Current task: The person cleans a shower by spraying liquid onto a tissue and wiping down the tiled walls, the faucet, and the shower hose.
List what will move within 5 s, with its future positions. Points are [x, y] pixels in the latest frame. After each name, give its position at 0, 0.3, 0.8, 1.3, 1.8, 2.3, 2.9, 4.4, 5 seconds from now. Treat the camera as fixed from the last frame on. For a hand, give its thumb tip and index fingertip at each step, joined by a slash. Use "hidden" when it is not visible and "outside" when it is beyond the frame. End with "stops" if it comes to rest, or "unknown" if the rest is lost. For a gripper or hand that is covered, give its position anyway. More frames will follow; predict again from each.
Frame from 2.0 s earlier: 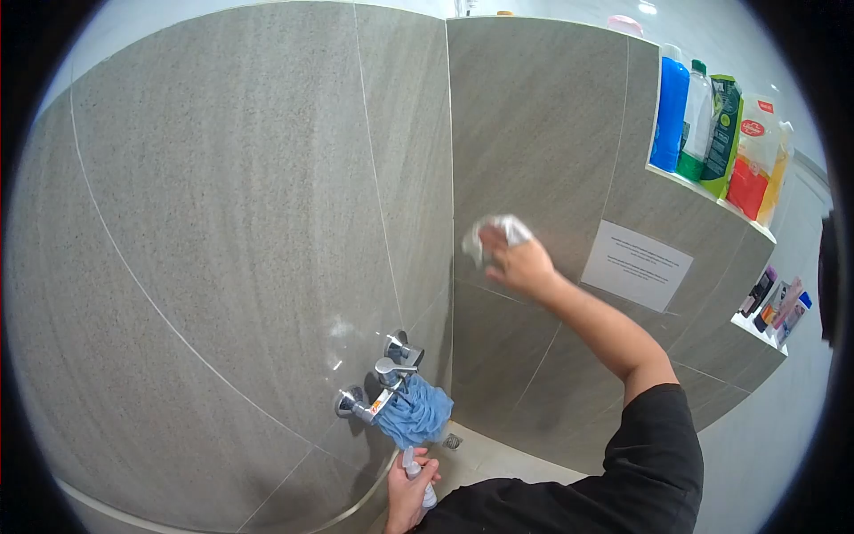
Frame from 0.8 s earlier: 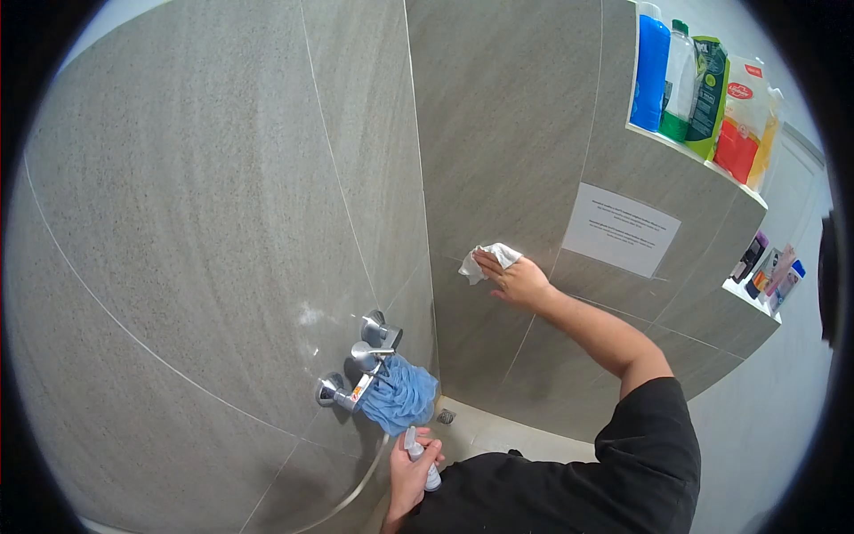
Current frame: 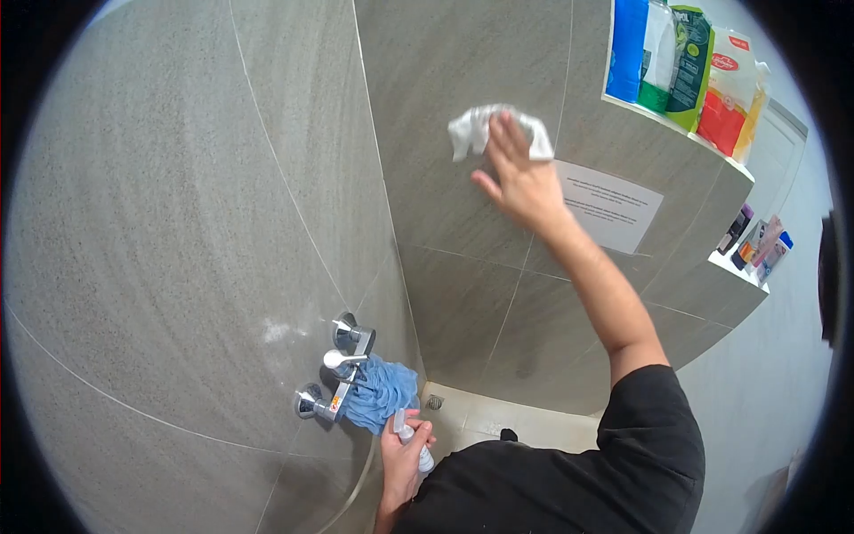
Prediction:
white tissue: [498, 128] [479, 245] [513, 153] [542, 5] [511, 227] [523, 192] outside [644, 150] [486, 26]
small translucent spray bottle: [414, 441] [415, 442] [395, 454] [407, 451] [413, 447] [414, 449] [412, 451] [438, 428] [434, 443]
left hand: [427, 424]/[416, 413] [430, 425]/[419, 414] [405, 436]/[394, 426] [419, 433]/[406, 423] [426, 431]/[413, 420] [428, 430]/[415, 419] [424, 434]/[411, 423] [453, 411]/[445, 398] [452, 423]/[439, 411]
right hand: [478, 176]/[487, 130] [475, 282]/[472, 243] [497, 198]/[509, 154] [510, 31]/outside [500, 264]/[510, 224] [512, 235]/[519, 193] [522, 3]/outside [590, 167]/[628, 132] [479, 59]/[478, 27]

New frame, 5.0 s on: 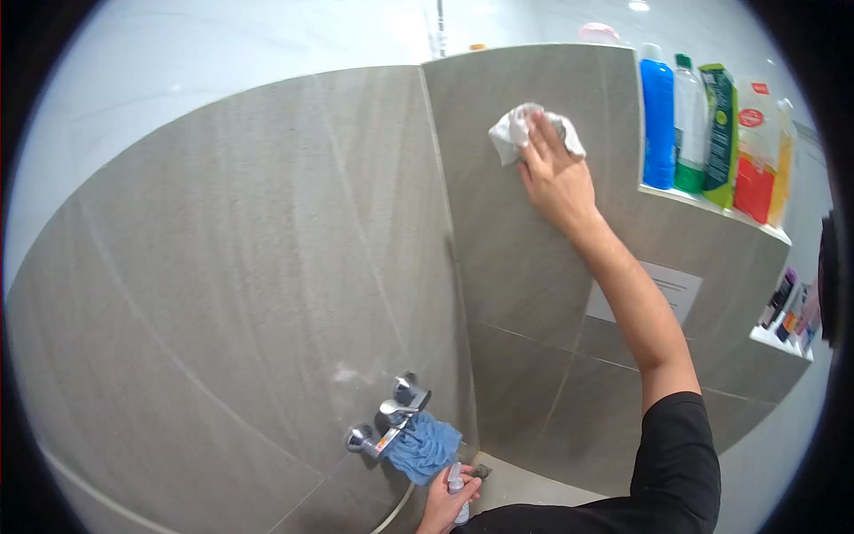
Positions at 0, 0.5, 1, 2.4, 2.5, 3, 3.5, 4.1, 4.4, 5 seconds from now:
white tissue: [532, 131] [427, 30] [423, 145] [555, 415] [552, 420] [561, 428] [560, 431] [570, 429] [568, 427] [560, 428]
small translucent spray bottle: [458, 493] [449, 525] [490, 521] [483, 437] [458, 377] [443, 318] [433, 351] [444, 397] [359, 403] [528, 529]
left hand: [478, 478]/[470, 467] [452, 503]/[435, 498] [495, 501]/[478, 501] [483, 393]/[463, 387] [472, 351]/[457, 345] [459, 280]/[450, 303] [430, 293]/[425, 316] [445, 362]/[438, 376] [349, 340]/[346, 362] [521, 519]/[475, 479]
right hand: [528, 162]/[526, 132] [413, 49]/[424, 27] [393, 169]/[411, 140] [560, 415]/[556, 422] [558, 415]/[554, 422] [562, 415]/[557, 424] [562, 418]/[557, 426] [569, 416]/[563, 424] [569, 413]/[563, 420] [561, 415]/[555, 421]

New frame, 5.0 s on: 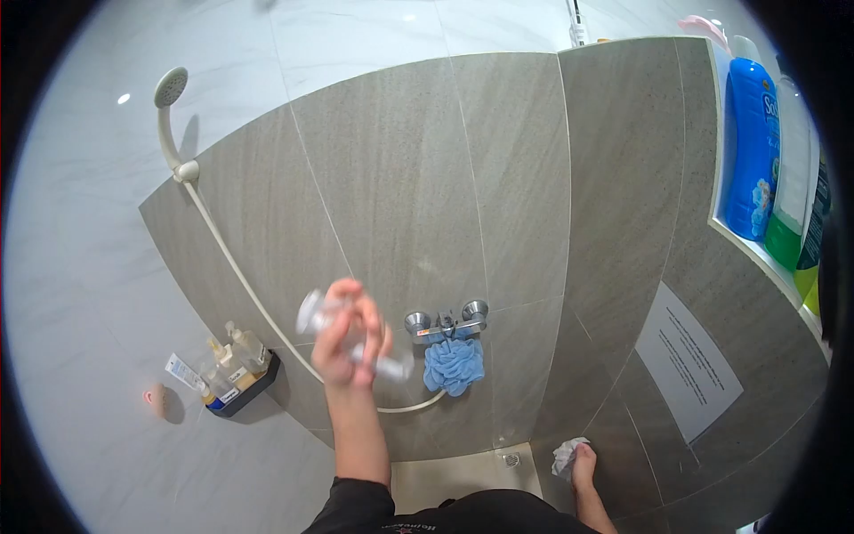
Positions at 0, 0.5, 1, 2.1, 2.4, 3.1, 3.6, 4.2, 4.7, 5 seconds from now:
white tissue: [567, 455] [560, 452] [570, 384] [487, 67] [507, 180] [497, 74] [557, 229] [552, 158] [532, 79] [559, 238]
small translucent spray bottle: [350, 336] [464, 482] [474, 470] [305, 326] [295, 325] [327, 360] [344, 361] [353, 362] [347, 362] [354, 362]
left hand: [346, 313]/[354, 281] outside outside [251, 374]/[242, 314] [244, 365]/[238, 316] [330, 379]/[345, 341] [355, 367]/[373, 364] [366, 367]/[385, 355] [358, 370]/[377, 361] [362, 371]/[386, 360]
right hand: [578, 445]/[569, 445] [573, 440]/[565, 439] [564, 396]/[562, 389] [465, 88]/[480, 74] [489, 205]/[510, 180] [460, 95]/[491, 68] [526, 242]/[556, 226] [519, 177]/[553, 155] [503, 103]/[534, 76] [528, 254]/[555, 237]

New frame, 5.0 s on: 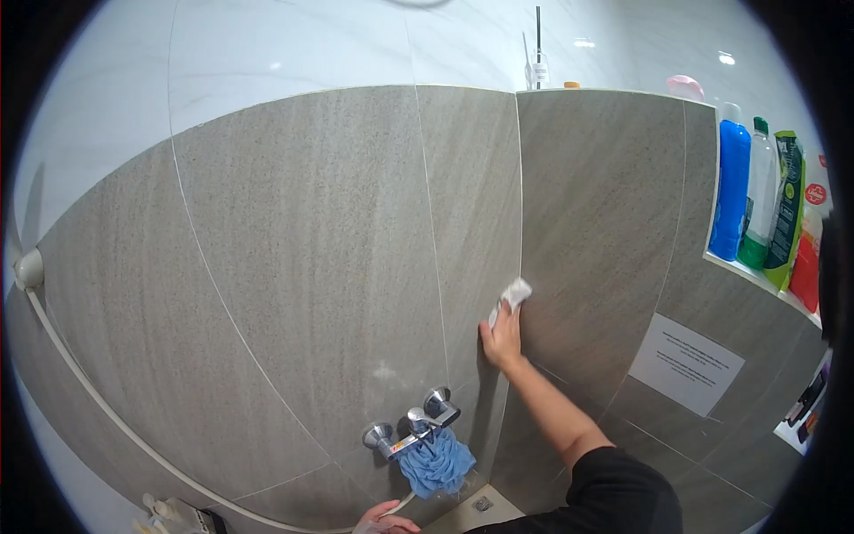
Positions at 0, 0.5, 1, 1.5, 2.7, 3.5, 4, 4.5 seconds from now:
white tissue: [512, 295] [510, 315] [511, 309] [509, 137] [422, 303] [422, 376] [321, 186] [320, 332]
small translucent spray bottle: [370, 529] outside outside outside outside outside outside outside
left hand: outside/[401, 506] outside/[394, 513] outside/[383, 515] [395, 530]/[389, 501] outside/[390, 509] outside/[391, 523] outside/[406, 511] outside/[385, 524]
right hand: [483, 322]/[504, 295] [497, 326]/[503, 314] [487, 338]/[502, 308] [487, 162]/[496, 128] [434, 327]/[416, 318] [440, 397]/[419, 390] [336, 239]/[302, 203] [344, 392]/[308, 347]

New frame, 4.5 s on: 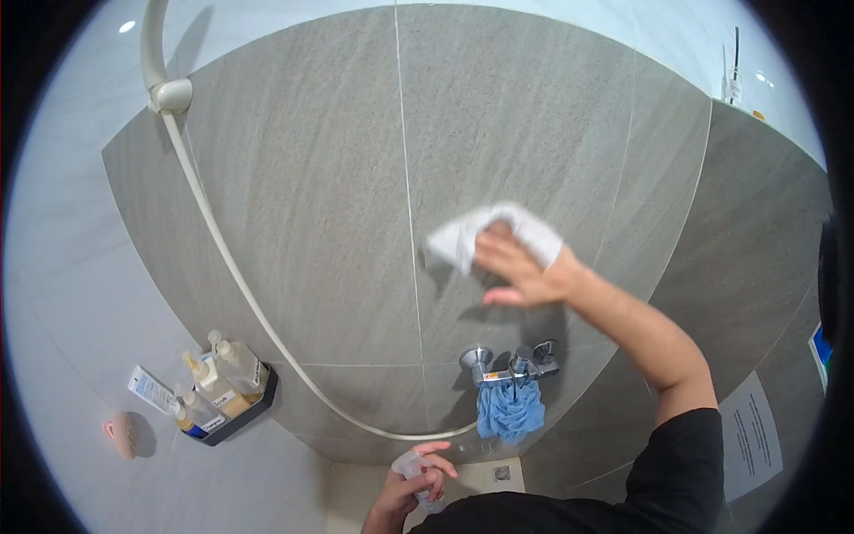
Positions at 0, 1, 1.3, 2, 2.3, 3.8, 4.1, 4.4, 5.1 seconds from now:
white tissue: [488, 234] [534, 31] [398, 212] [407, 230] [558, 25] outside outside [693, 122] [584, 493]
small translucent spray bottle: [418, 478] [400, 491] [397, 488] [390, 501] [384, 500] hidden hidden hidden outside
left hand: [431, 476]/[442, 444] [414, 486]/[422, 452] [411, 484]/[420, 450] [403, 495]/[411, 462] [398, 495]/[404, 463] [417, 452]/[441, 433] [395, 457]/[410, 430] [393, 473]/[405, 458] outside
right hand: [485, 299]/[469, 243] [413, 40]/outside [395, 282]/[386, 221] [415, 290]/[387, 243] [439, 21]/outside outside outside [675, 130]/[675, 97] [604, 487]/[600, 480]

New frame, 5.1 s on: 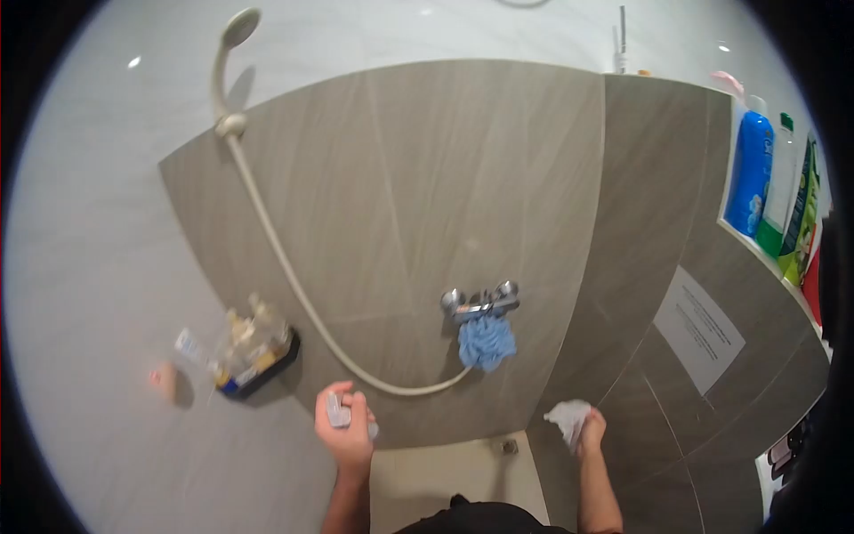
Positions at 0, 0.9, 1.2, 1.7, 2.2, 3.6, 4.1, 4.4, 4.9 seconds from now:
white tissue: [570, 421] [536, 527] [488, 512] outside [512, 500] [520, 483] stops
small translucent spray bottle: [347, 415] [291, 504] [241, 473] [264, 298] [280, 220] [302, 218] [348, 321] [336, 309] [330, 314]
left hand: [356, 410]/[342, 402] [303, 492]/[296, 485] [254, 466]/[248, 457] [277, 277]/[280, 278] [285, 192]/[286, 201] [312, 192]/[311, 201] [361, 302]/[356, 309] [347, 291]/[343, 297] [344, 302]/[342, 301]
right hand: [587, 413]/[581, 406] [541, 508]/[533, 511] [498, 500]/[493, 499] [516, 518]/[514, 518] [519, 488]/[521, 487] [530, 467]/[523, 471] [532, 477]/[529, 476] [530, 472]/[527, 470] [525, 471]/[526, 470]

